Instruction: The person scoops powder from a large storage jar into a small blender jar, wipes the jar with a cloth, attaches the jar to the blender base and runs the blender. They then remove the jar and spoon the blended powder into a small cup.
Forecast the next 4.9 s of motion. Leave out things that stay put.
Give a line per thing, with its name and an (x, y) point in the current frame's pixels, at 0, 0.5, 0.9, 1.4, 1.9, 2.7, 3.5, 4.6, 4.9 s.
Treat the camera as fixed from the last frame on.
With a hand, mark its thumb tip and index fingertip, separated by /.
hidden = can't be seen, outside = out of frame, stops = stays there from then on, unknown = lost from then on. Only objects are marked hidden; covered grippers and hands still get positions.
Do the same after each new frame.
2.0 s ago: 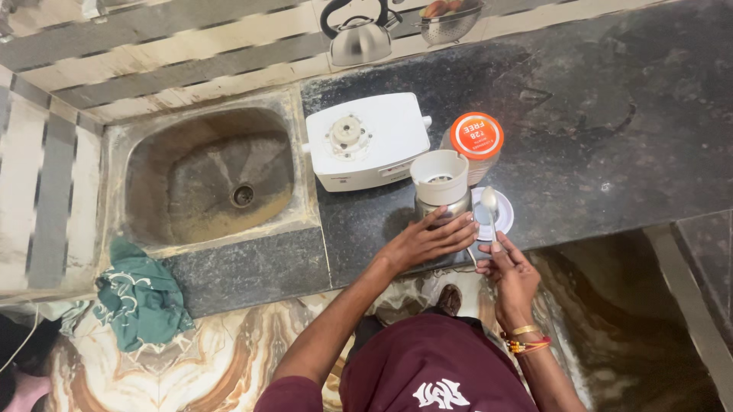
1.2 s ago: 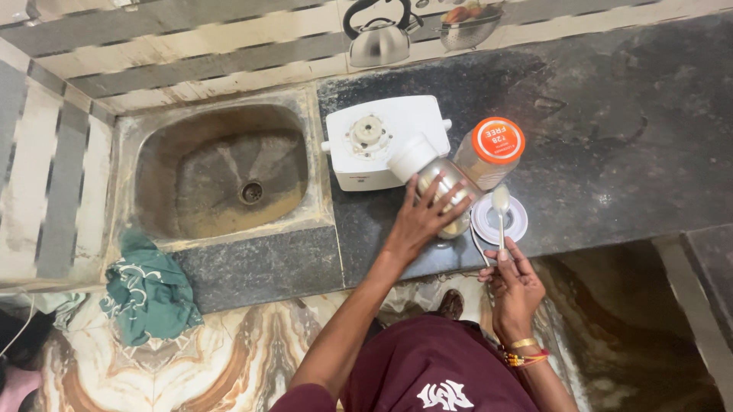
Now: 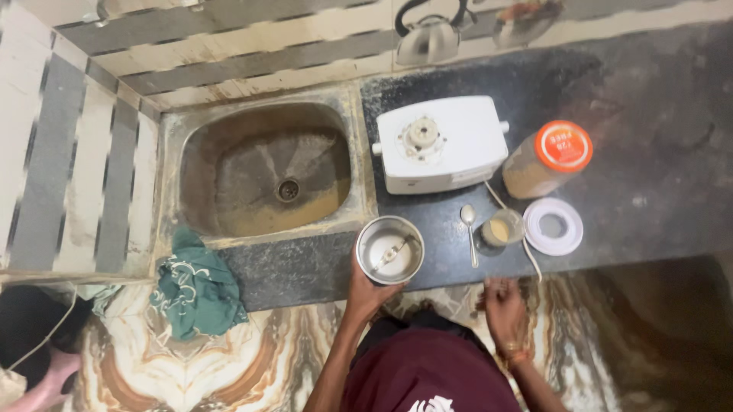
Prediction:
small steel blender jar with white base: (389, 250) (377, 249) (298, 242) (161, 246) (141, 248) (136, 275) (307, 247) (308, 254) (315, 259)
green patterned cloth: (197, 288) (197, 288) (197, 288) (197, 288) (185, 292) (244, 266) (308, 239) (310, 239) (325, 251)
left hand: (410, 280)/(366, 230) (397, 278)/(357, 236) (322, 272)/(275, 230) (195, 271)/(130, 239) (175, 267)/(116, 242) (171, 290)/(110, 271) (328, 277)/(297, 226) (326, 287)/(306, 219) (332, 295)/(312, 230)
right hand: (487, 282)/(490, 283) (438, 290)/(442, 310) (339, 281)/(343, 276) (210, 316)/(195, 286) (240, 266)/(252, 261) (297, 259)/(295, 246) (364, 244)/(358, 206) (321, 268)/(326, 258) (337, 265)/(325, 253)

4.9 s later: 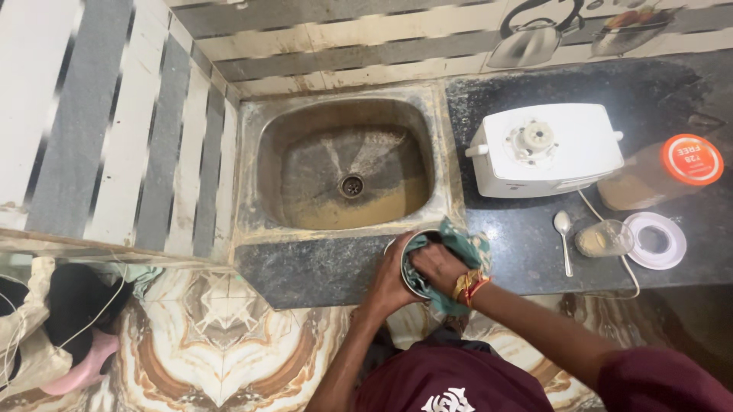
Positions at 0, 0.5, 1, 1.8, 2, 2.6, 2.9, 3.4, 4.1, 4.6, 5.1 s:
small steel blender jar with white base: (413, 263) (417, 270) (422, 267) (421, 273) (390, 271) (237, 311) (284, 265) (401, 118) (467, 144) (523, 222) (554, 215)
green patterned cloth: (457, 256) (462, 270) (466, 267) (441, 286) (421, 268) (310, 269) (327, 268) stops
left hand: (430, 301)/(412, 233) (437, 298)/(425, 239) (437, 306)/(406, 239) (425, 286)/(424, 242) (415, 279)/(392, 237) (284, 316)/(212, 304) (319, 273)/(270, 243) (370, 160)/(416, 139) (392, 177)/(438, 146) (501, 264)/(462, 208) (527, 260)/(490, 204)
right hand: (422, 271)/(411, 257) (430, 272)/(426, 264) (433, 268)/(424, 260) (433, 259)/(435, 256) (419, 260)/(422, 251) (328, 265)/(338, 242) (377, 252)/(371, 243) (440, 81)/(424, 75) (468, 151)/(446, 144) (542, 292)/(528, 294) (594, 273)/(591, 264)

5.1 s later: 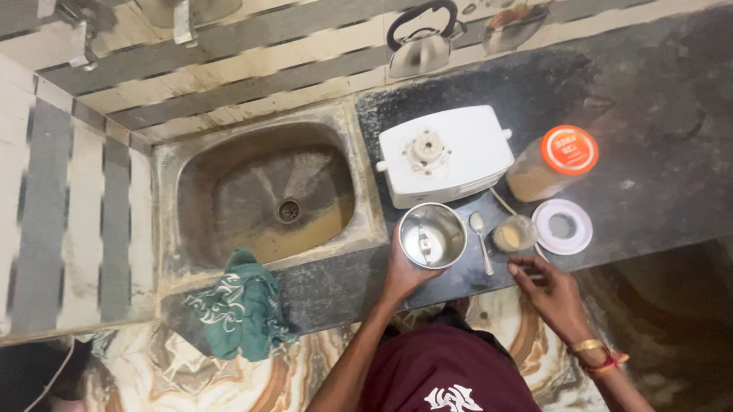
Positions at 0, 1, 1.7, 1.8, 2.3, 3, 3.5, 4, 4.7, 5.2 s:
small steel blender jar with white base: (432, 236) (454, 222) (471, 213) stops
large clear plastic storage jar: (544, 168) (564, 162) (500, 166) (478, 177) (421, 185) (425, 173) (376, 207) (394, 226) (377, 215) (379, 215)
orange screw lid: (569, 150) (594, 152) (552, 205) (532, 212) (477, 207) (488, 192) (545, 172) (524, 195) stops
left hand: (448, 268)/(407, 216) (419, 255)/(408, 229) (408, 208)/(384, 191) (394, 191)/(396, 180) (378, 177)/(401, 165) (388, 165)/(392, 161) (335, 194)/(370, 176) (351, 215)/(371, 200) (334, 210)/(368, 192) (337, 213)/(369, 194)
right hand: (513, 272)/(513, 261) (564, 178)/(605, 122) (510, 243)/(556, 169) (490, 251)/(521, 184) (453, 250)/(484, 172) (467, 230)/(484, 154) (522, 189)/(560, 148) (529, 192)/(540, 188) (485, 260)/(498, 260) (487, 270)/(493, 268)

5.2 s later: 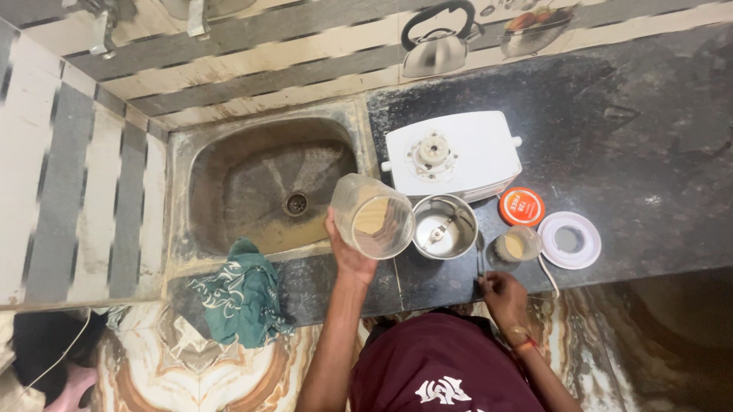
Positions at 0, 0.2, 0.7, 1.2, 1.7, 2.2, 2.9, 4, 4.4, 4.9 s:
metal spoon: (480, 250) (498, 268) (438, 254) (437, 248) (427, 230) (424, 229) (427, 230) (456, 232) (447, 226) (458, 242)
large clear plastic storage jar: (371, 215) (370, 214) (388, 221) (396, 222) (412, 222) (420, 223) (386, 211) (353, 221) (359, 233) (360, 234)
left hand: (327, 210)/(363, 193) (327, 209)/(366, 192) (339, 212)/(376, 198) (346, 217)/(365, 203) (370, 216)/(367, 199) (387, 215)/(366, 201) (337, 210)/(361, 203) (310, 233)/(330, 228) (315, 242)/(339, 235) (325, 234)/(356, 216)
right hand: (480, 279)/(487, 277) (497, 296)/(501, 294) (480, 288)/(481, 267) (480, 274)/(470, 248) (459, 240)/(459, 230) (452, 246)/(445, 244) (460, 243)/(458, 234) (489, 246)/(487, 236) (457, 238)/(456, 225) (479, 266)/(482, 252)

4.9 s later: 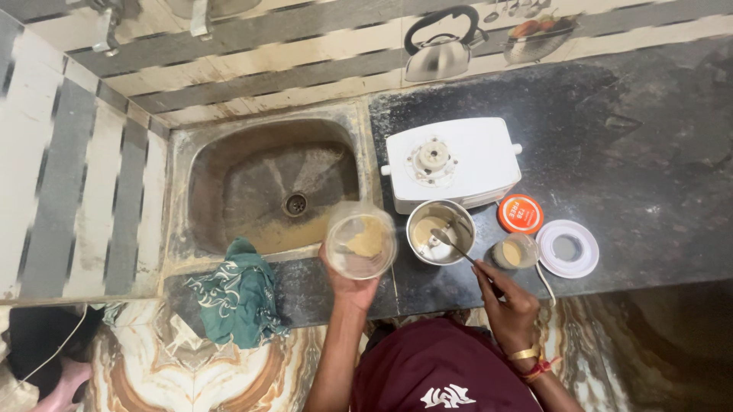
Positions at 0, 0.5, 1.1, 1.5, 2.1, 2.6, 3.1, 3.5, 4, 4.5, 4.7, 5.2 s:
metal spoon: (457, 250) (491, 241) (430, 236) (428, 237) (425, 237) (430, 237) (432, 231) (451, 235) (448, 245) (454, 234) (469, 246) (488, 270)
large clear plastic storage jar: (360, 240) (382, 227) (404, 231) (412, 229) (406, 225) (388, 217) (384, 212) (364, 223) (352, 247) (358, 245) (356, 243) (370, 247)
left hand: (324, 239)/(356, 222) (336, 226)/(361, 213) (363, 223)/(364, 208) (376, 221)/(362, 206) (365, 215)/(361, 208) (339, 216)/(361, 209) (337, 215)/(356, 212) (325, 229)/(338, 231) (309, 258)/(330, 254) (314, 253)/(348, 240) (315, 252)/(349, 236) (327, 251)/(359, 232)
right hand: (478, 273)/(481, 260) (520, 277)/(525, 263) (449, 245)/(454, 237) (449, 248)/(448, 241) (450, 248)/(450, 239) (457, 250)/(458, 240) (467, 245)/(467, 235) (494, 253)/(493, 242) (462, 250)/(465, 241) (470, 252)/(468, 240) (479, 256)/(482, 243) (512, 295)/(510, 292)

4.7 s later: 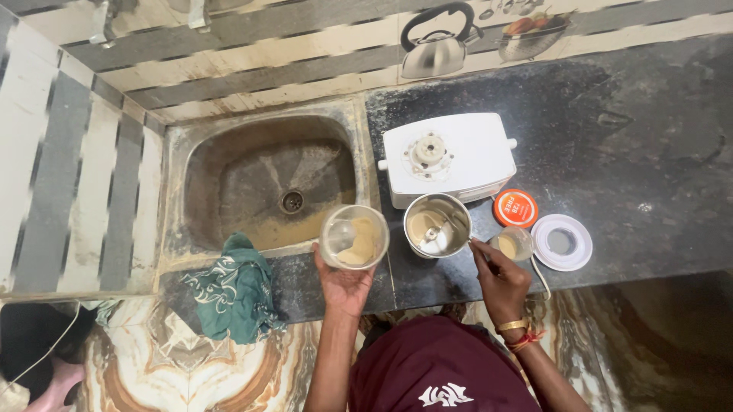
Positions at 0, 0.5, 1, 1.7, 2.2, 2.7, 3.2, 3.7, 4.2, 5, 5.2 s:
metal spoon: (467, 237) (485, 263) (495, 254) stops
large clear plastic storage jar: (354, 237) (368, 241) (394, 225) (490, 193) (534, 195) (558, 199) (573, 193) (590, 185) (584, 164) (550, 165) (550, 165)
orange screw lid: (515, 208) (515, 208) (515, 208) (585, 189) (672, 166) (636, 200) (659, 193) (668, 187) (617, 154) (568, 147) (568, 147)
left hand: (314, 246)/(347, 231) (325, 244)/(357, 226) (344, 218)/(375, 203) (437, 180)/(478, 170) (480, 181)/(521, 180) (506, 188)/(534, 191) (534, 190)/(528, 191) (536, 177)/(557, 188) (543, 191)/(537, 205) (407, 260)/(415, 293) (390, 249)/(400, 286)
right hand: (477, 250)/(479, 237) (509, 290)/(506, 287) (514, 290)/(511, 295) (500, 208)/(505, 191) (621, 199)/(668, 138) (585, 234)/(593, 181) (633, 183)/(664, 159) (612, 209)/(665, 145) (577, 161)/(626, 122) (571, 222)/(579, 208) (552, 281)/(552, 256)

